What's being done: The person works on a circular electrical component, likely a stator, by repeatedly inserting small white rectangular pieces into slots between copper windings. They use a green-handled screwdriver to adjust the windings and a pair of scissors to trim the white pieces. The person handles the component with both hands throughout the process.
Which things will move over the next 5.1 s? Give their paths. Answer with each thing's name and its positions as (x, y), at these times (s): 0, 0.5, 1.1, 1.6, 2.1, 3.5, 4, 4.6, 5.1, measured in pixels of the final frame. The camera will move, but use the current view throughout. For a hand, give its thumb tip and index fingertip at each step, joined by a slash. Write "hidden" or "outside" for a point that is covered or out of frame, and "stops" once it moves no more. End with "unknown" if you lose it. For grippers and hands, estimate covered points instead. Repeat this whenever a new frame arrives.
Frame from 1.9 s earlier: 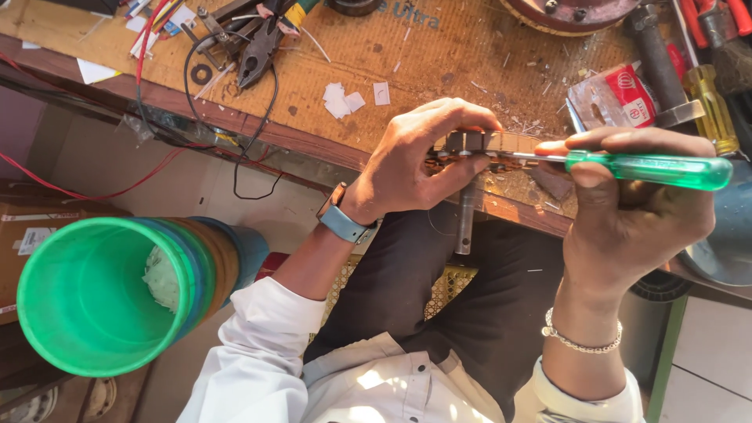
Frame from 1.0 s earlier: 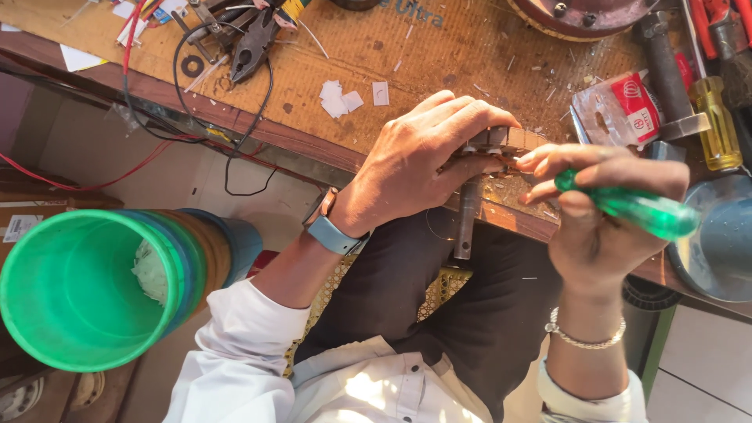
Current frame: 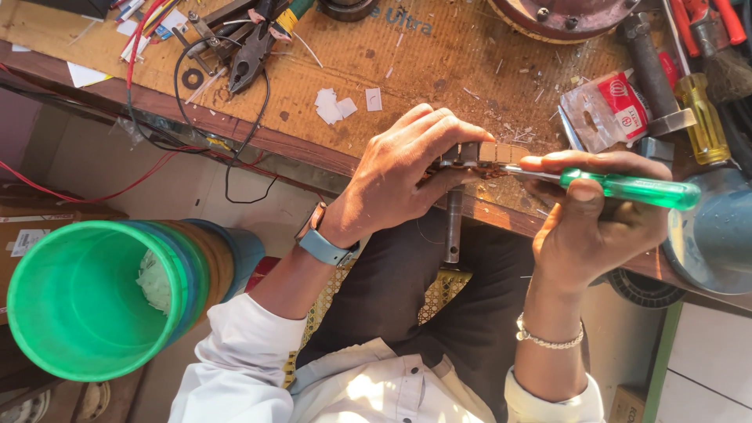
round stator with copper windings and shaft: (476, 159) (471, 157) (458, 170) (484, 122) (482, 137) hidden hidden (501, 147) (499, 136)
green-handled screwdriver: (605, 184) (572, 225) (664, 95) (563, 149) stops
left hand: (475, 178)/(484, 134) (463, 178)/(472, 139) (446, 170)/(465, 142) (452, 131)/(477, 97) (459, 162)/(467, 115) unknown
right hand: (588, 175)/(601, 160) (546, 213)/(566, 188) (632, 117)/(644, 116) (566, 136)/(575, 122) (521, 159)/(538, 117) unknown

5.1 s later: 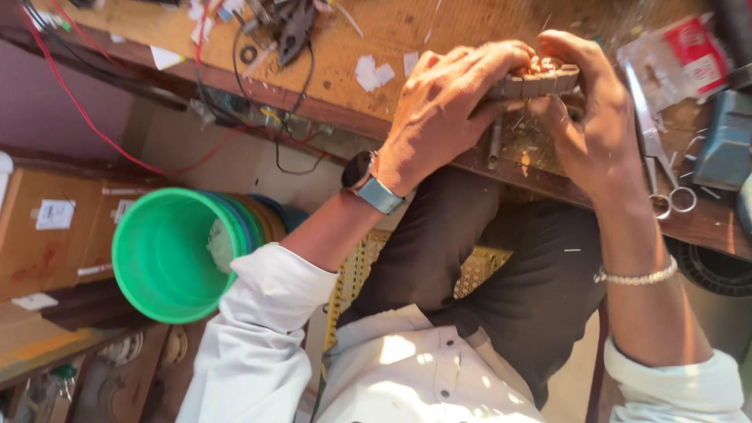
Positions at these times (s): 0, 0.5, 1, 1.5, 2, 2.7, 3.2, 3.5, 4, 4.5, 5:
round stator with copper windings and shaft: (525, 82) (503, 153) stops
metal scissors: (650, 141) (668, 146) (658, 196) (647, 246) (636, 297) (637, 282) (655, 256) (648, 241) (536, 271) (515, 280) (505, 289)
small white insulation paper piece: (383, 74) (383, 74) (382, 114) (391, 123) (361, 149) (529, 258) (546, 262) (537, 243) (524, 228) (520, 229) (514, 217)
left hand: (509, 105)/(526, 55) (426, 80)/(404, 34) (410, 170)/(395, 118) (392, 164)/(393, 118) (368, 157)/(364, 135) (514, 264)/(521, 267) (536, 270)/(544, 250) (523, 250)/(525, 243) (513, 229)/(515, 229) (514, 230)/(513, 230) (505, 215)/(508, 219)
right hand: (532, 99)/(556, 46) (682, 223)/(683, 219) (672, 255)/(667, 251) (663, 272)/(666, 266) (618, 300)/(627, 291) (536, 267)/(559, 258) (555, 258)/(575, 259) (554, 265)/(565, 252) (513, 338)/(492, 301) (488, 355)/(476, 319) (493, 354)/(484, 334)

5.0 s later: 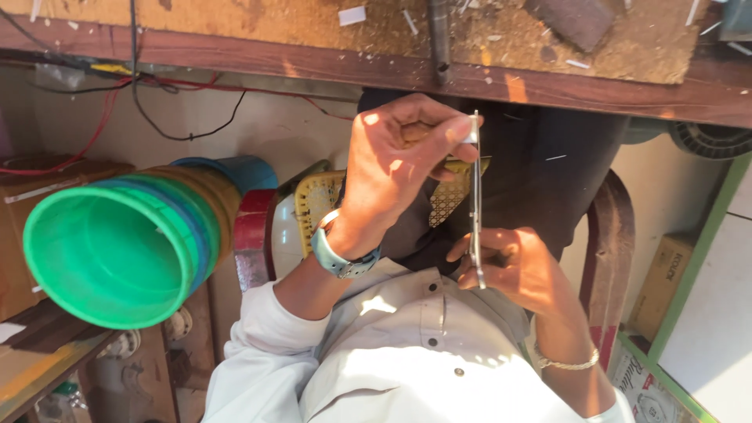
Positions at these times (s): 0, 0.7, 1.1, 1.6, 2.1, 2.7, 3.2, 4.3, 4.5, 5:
metal scissors: (476, 211) (720, 109) outside outside stops
small white insulation paper piece: (471, 130) (451, 139) (456, 159) (478, 178) (498, 197) (499, 183) (501, 164) (500, 202) (493, 196) (471, 164)
left hand: (463, 123)/(469, 126) (437, 141)/(446, 133) (445, 158)/(449, 161) (467, 177)/(471, 178) (491, 201)/(490, 188) (483, 192)/(478, 184) (491, 176)/(491, 158) (487, 209)/(487, 199) (482, 205)/(485, 196) (456, 176)/(454, 172)
right hand: (474, 275)/(463, 254) (654, 182)/(693, 124) (700, 69)/(701, 33) (488, 171)/(491, 154) (504, 195)/(517, 191) (500, 184)/(516, 172) (507, 158)/(514, 155) (493, 198)/(512, 195) (486, 190)/(505, 184) (474, 165)/(481, 153)

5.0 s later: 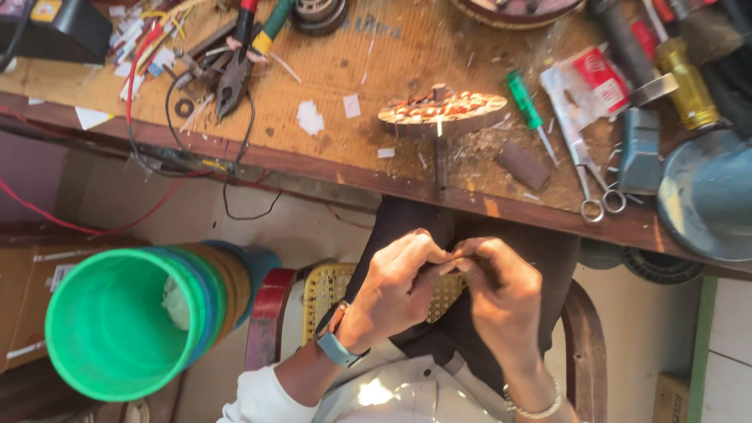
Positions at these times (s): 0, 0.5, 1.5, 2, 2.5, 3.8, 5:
round stator with copper windings and shaft: (442, 114) (442, 114) (442, 114) (442, 114) (465, 106) (460, 119) (456, 129)
small white insulation paper piece: (455, 258) (446, 254) (484, 226) (519, 261) (517, 186) (490, 125) (474, 132)
left hand: (444, 265)/(443, 261) (445, 262)/(443, 253) (483, 230)/(477, 223) (458, 200)/(462, 159) (462, 119)/(459, 82) (460, 128)/(463, 95) (460, 139)/(463, 109)
right hand: (458, 262)/(462, 253) (445, 265)/(447, 255) (490, 228)/(489, 229) (522, 266)/(521, 255) (521, 177)/(536, 177) (494, 125)/(506, 128) (481, 136)/(489, 131)

